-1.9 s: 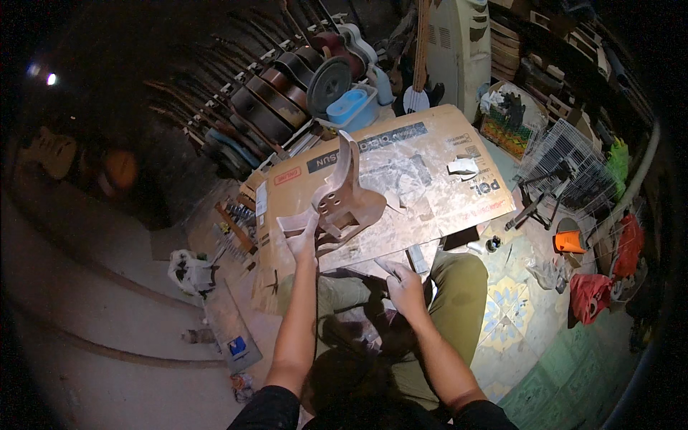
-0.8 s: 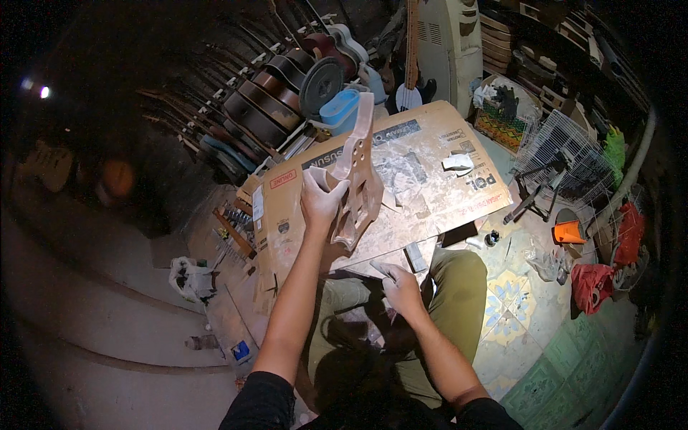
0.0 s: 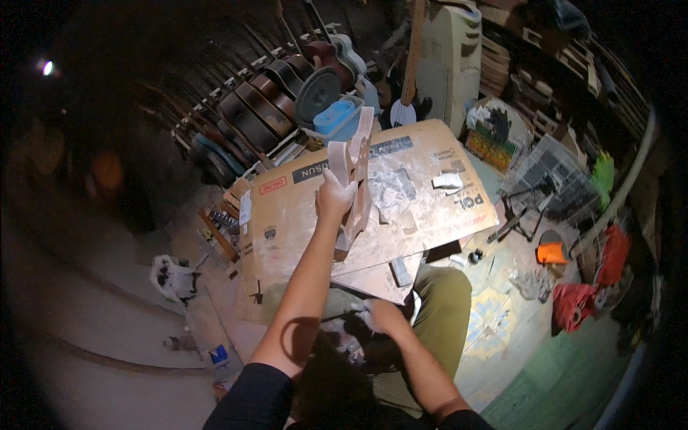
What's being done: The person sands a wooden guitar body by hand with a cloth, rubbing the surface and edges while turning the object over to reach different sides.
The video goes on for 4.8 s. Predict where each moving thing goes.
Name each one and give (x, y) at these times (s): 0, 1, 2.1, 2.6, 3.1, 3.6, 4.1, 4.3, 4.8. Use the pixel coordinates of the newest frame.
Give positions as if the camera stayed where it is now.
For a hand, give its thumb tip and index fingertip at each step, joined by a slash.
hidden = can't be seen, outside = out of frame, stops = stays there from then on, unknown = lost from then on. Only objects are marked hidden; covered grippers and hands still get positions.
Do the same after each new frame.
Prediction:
wooden guitar body: (354, 188) (361, 189) (346, 220) (342, 220) (344, 239) (342, 235) (343, 239) (343, 236) (340, 232)
folded sandpaper: (360, 307) (372, 304) (387, 288) (334, 260) (321, 279) (317, 266) (320, 269) (318, 263) (311, 256)
left hand: (355, 185)/(322, 171) (355, 205)/(329, 184) (302, 232)/(304, 234) (307, 246)/(314, 241) (291, 249)/(310, 260) (289, 241)/(298, 237) (290, 243)/(296, 233) (293, 242)/(301, 231) (289, 242)/(294, 231)
right hand: (366, 313)/(362, 310) (368, 312)/(368, 304) (390, 287)/(383, 286) (342, 272)/(329, 253) (326, 295)/(311, 272) (328, 282)/(310, 260) (332, 282)/(314, 261) (334, 280)/(314, 257) (325, 269)/(308, 251)

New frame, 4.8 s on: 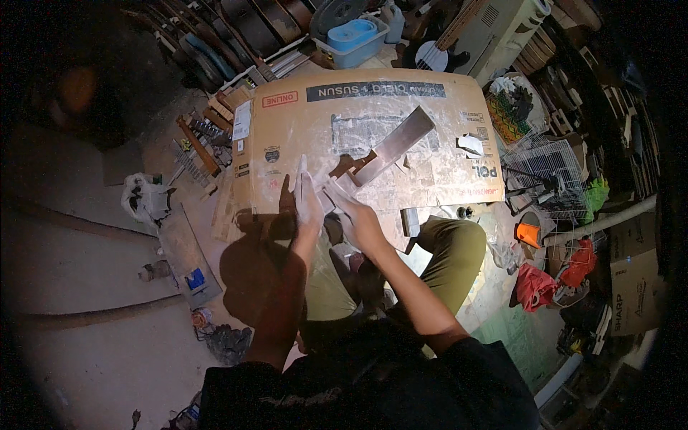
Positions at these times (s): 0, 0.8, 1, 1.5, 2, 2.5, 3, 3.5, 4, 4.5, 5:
folded sandpaper: (332, 198) (362, 216) (336, 188) (332, 193) (336, 204) (329, 216) (328, 206) (330, 204) (335, 206) (343, 200) (350, 197)
left hand: (306, 177)/(308, 162) (298, 170)/(296, 157) (305, 171)/(308, 158) (300, 174)/(307, 160) (294, 170)/(309, 156) (296, 168)/(310, 154) (295, 169)/(298, 154) (294, 170)/(299, 155) (294, 168)/(299, 154) stops
right hand: (345, 214)/(330, 192) (372, 231)/(361, 205) (344, 207)/(336, 176) (350, 217)/(335, 191) (342, 223)/(329, 197) (342, 223)/(328, 201) (334, 221)/(321, 196) (339, 222)/(322, 201) (337, 218)/(325, 197) (362, 225)/(343, 202) (347, 216)/(347, 194)

